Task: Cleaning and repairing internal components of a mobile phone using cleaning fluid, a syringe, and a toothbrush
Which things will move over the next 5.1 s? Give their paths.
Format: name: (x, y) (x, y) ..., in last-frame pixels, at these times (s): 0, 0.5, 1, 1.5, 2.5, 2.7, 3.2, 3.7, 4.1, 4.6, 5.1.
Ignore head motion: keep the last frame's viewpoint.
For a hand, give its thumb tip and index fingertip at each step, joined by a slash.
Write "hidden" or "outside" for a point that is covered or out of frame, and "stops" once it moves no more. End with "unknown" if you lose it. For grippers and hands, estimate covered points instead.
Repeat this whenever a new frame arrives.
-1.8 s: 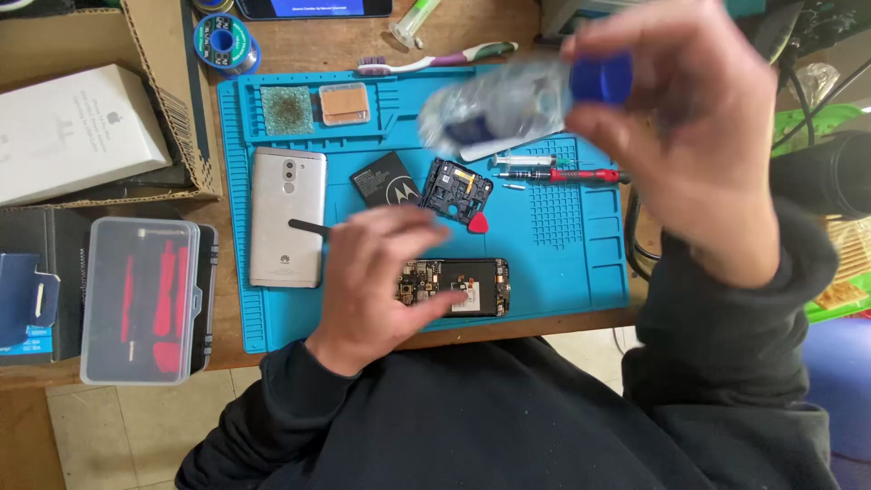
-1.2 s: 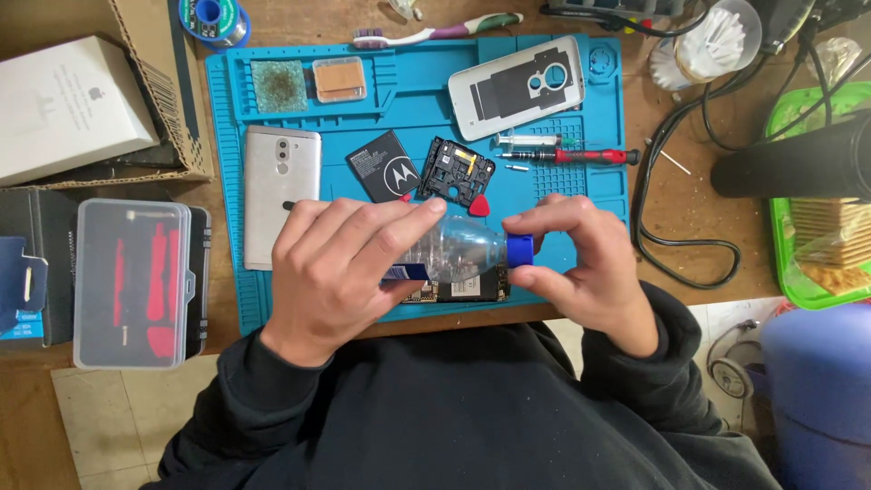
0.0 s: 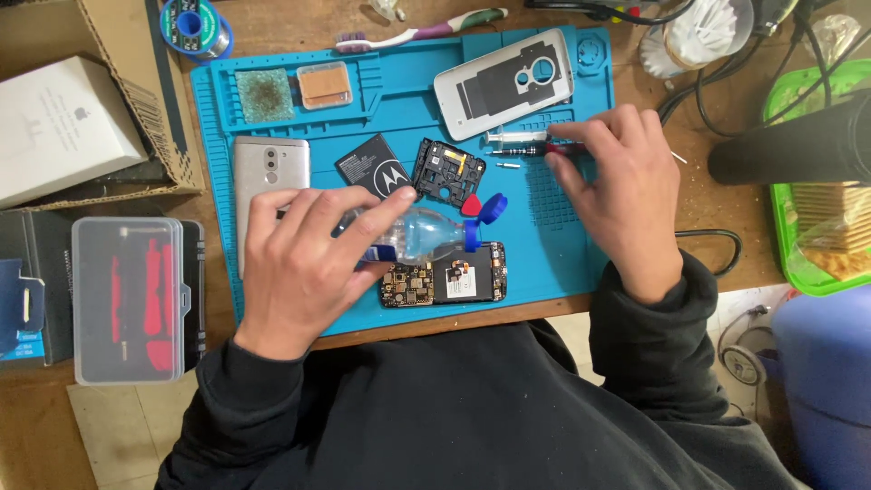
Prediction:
clear plastic bottle with blue flip cap: (386, 237) (369, 225) (351, 218) (341, 211) (352, 213) (354, 217) (360, 218) (369, 220) (361, 223) (376, 222) (366, 224)
syringe with green needle hub: (520, 137) (521, 146) (622, 193) (578, 210) (537, 217) (520, 217) (520, 226) (528, 222) (523, 238) (544, 251) (616, 219)
left hand: (393, 245)/(403, 191) (365, 210)/(389, 179) (321, 186)/(359, 178) (306, 191)/(348, 171) (329, 187)/(356, 176) (357, 182)/(362, 179) (372, 191)/(362, 177) (369, 187)/(372, 180) (376, 174)/(373, 185) (389, 178)/(387, 186) (389, 243)/(357, 180)
right hand: (551, 155)/(559, 126) (517, 158)/(529, 137) (605, 200)/(655, 170) (579, 217)/(609, 194) (538, 233)/(563, 204) (524, 231)/(536, 204) (528, 237)/(543, 212) (534, 233)/(545, 208) (529, 251)/(540, 222) (551, 268)/(567, 234) (624, 204)/(636, 199)

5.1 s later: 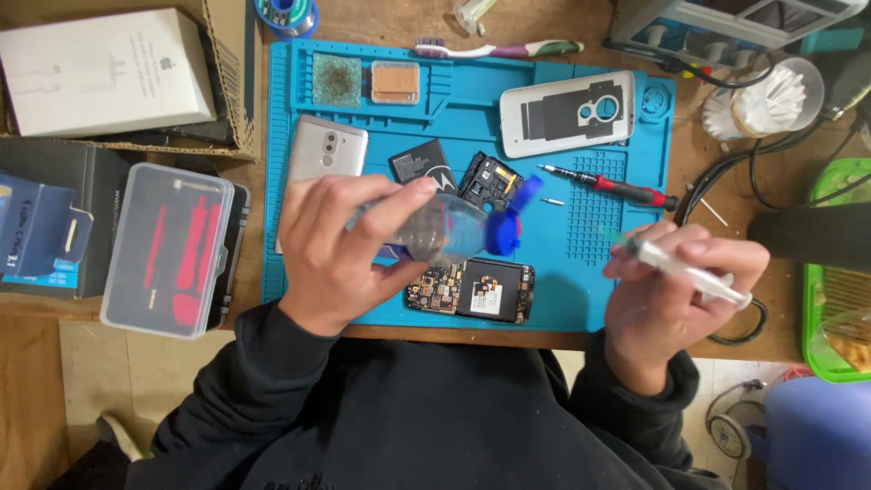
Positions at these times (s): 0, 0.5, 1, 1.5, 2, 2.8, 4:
clear plastic bottle with blue flip cap: (425, 226) (429, 237) (450, 271) (459, 280) (449, 265) (452, 275) (471, 264)
syringe with green needle hub: (683, 271) (576, 246) (569, 249) (560, 253) stops
left hand: (442, 249)/(425, 182) (454, 261)/(429, 189) (455, 306)/(457, 227) (466, 303)/(470, 233) (456, 296)/(457, 220) (446, 296)/(460, 236) (479, 292)/(483, 220)
right hand: (681, 257)/(691, 254) (580, 253)/(606, 246) (509, 272)/(550, 279) (511, 320)/(524, 258) (561, 353)/(541, 244) (566, 275)/(532, 273) (535, 273)/(587, 280)

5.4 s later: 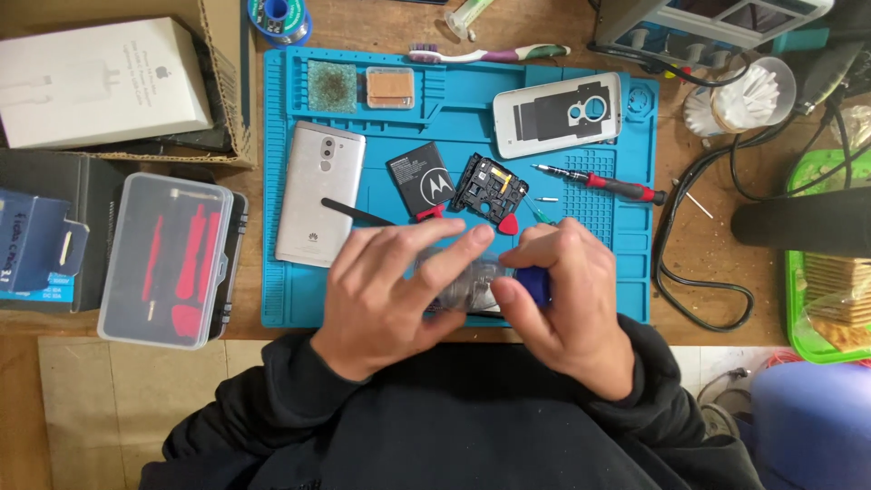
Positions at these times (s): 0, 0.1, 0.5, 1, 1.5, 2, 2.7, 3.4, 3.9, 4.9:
clear plastic bottle with blue flip cap: (465, 283) (460, 294) (455, 359) (471, 334) (475, 329) (475, 329) (471, 340) (478, 367) (477, 372) (471, 355)
left hand: (476, 283)/(482, 234) (482, 299)/(481, 239) (500, 386)/(477, 328) (504, 361)/(488, 296) (515, 352)/(493, 291) (509, 350)/(494, 280) (499, 378)/(492, 310) (498, 404)/(494, 339) (495, 403)/(479, 349) (500, 374)/(482, 334)
right hand: (500, 282)/(511, 257) (489, 286)/(502, 267) (489, 331)/(512, 349) (501, 376)/(537, 312) (513, 351)/(533, 309) (503, 335)/(514, 307) (511, 359)/(513, 336) (503, 428)/(524, 366) (476, 399)/(526, 376) (500, 324)/(515, 336)

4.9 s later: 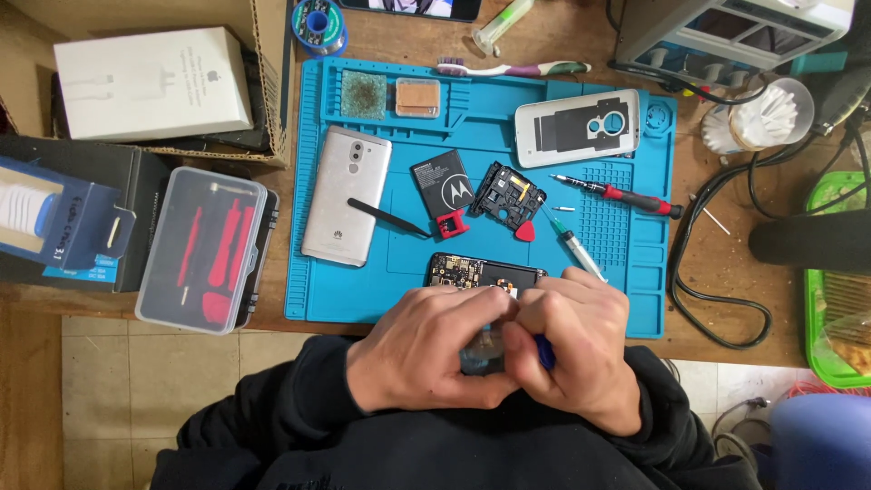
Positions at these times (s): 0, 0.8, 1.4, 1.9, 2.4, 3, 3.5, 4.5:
clear plastic bottle with blue flip cap: (486, 350) (492, 353) (492, 331) (491, 350) (500, 338) (491, 359) (503, 334) (492, 333)
left hand: (514, 370)/(497, 331) (512, 404)/(521, 322) (488, 350)/(506, 294) (504, 402)/(505, 327) (529, 400)/(511, 285) (506, 403)/(506, 328) (537, 378)/(510, 299) (477, 310)/(534, 295)
right hand: (516, 320)/(530, 333) (538, 342)/(551, 344) (534, 305)/(549, 318) (539, 334)/(555, 345) (559, 316)/(572, 327) (556, 347)/(562, 345) (579, 315)/(579, 321) (566, 309)/(569, 261)

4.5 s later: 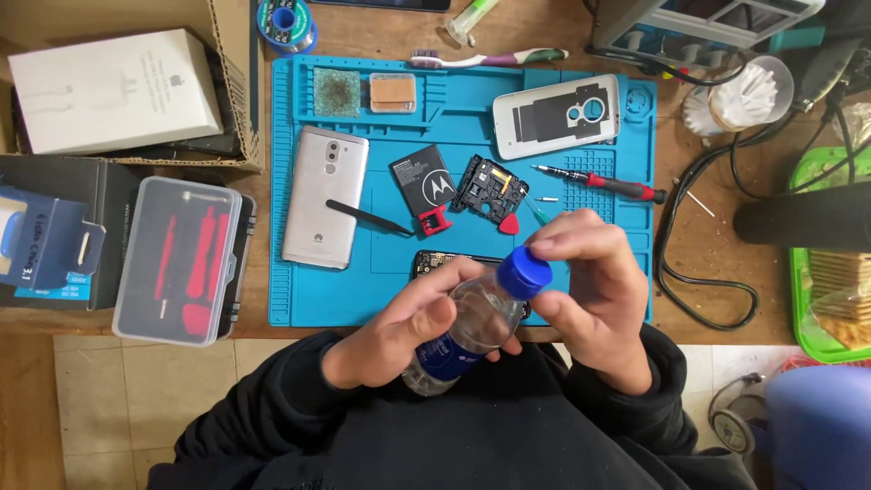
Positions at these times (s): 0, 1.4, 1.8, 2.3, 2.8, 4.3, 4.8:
clear plastic bottle with blue flip cap: (470, 328) (444, 271) (425, 249) (412, 240) (415, 257) (432, 249) (465, 282)
syringe with green needle hub: (547, 222) (547, 222) (547, 222) (547, 222) (588, 237) (607, 232) (586, 239)
left hand: (450, 306)/(513, 287) (464, 309)/(448, 239) (453, 256)/(436, 235) (438, 236)/(426, 231) (446, 268)/(432, 233) (459, 260)/(450, 225) (492, 314)/(470, 245)
right hand: (543, 299)/(545, 250) (527, 333)/(553, 297) (492, 303)/(517, 262) (560, 247)/(576, 217) (593, 255)/(604, 244) (604, 241)/(622, 240) (587, 290)/(578, 278)

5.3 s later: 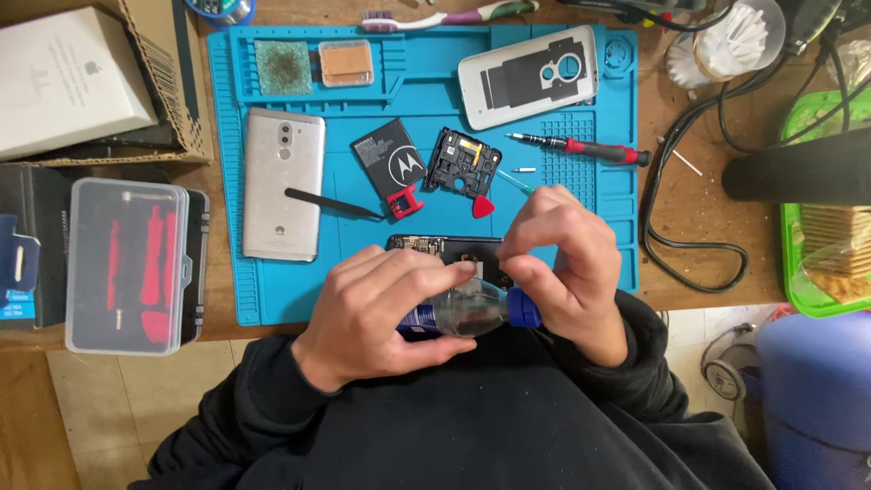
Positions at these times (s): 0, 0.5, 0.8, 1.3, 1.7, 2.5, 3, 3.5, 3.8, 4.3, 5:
clear plastic bottle with blue flip cap: (456, 310) (448, 345) (436, 362) (432, 358) (442, 362) (433, 323) (441, 320) (405, 303) (360, 292) (359, 248) (470, 230)
left hand: (481, 337)/(469, 272) (463, 386)/(462, 311) (446, 403)/(462, 333) (440, 402)/(452, 341) (443, 399)/(447, 345) (458, 368)/(452, 287) (460, 364)/(449, 276) (407, 354)/(425, 260) (347, 309)/(393, 239) (325, 256)/(348, 198) (347, 260)/(354, 170)
right hand: (517, 261)/(509, 251) (477, 432)/(515, 345) (466, 415)/(513, 369) (457, 386)/(502, 370) (461, 393)/(513, 361) (467, 279)/(482, 288) (477, 275)/(463, 274) (499, 324)/(494, 222) (773, 354)/(756, 268) (682, 311)/(826, 251) (545, 273)/(523, 198)

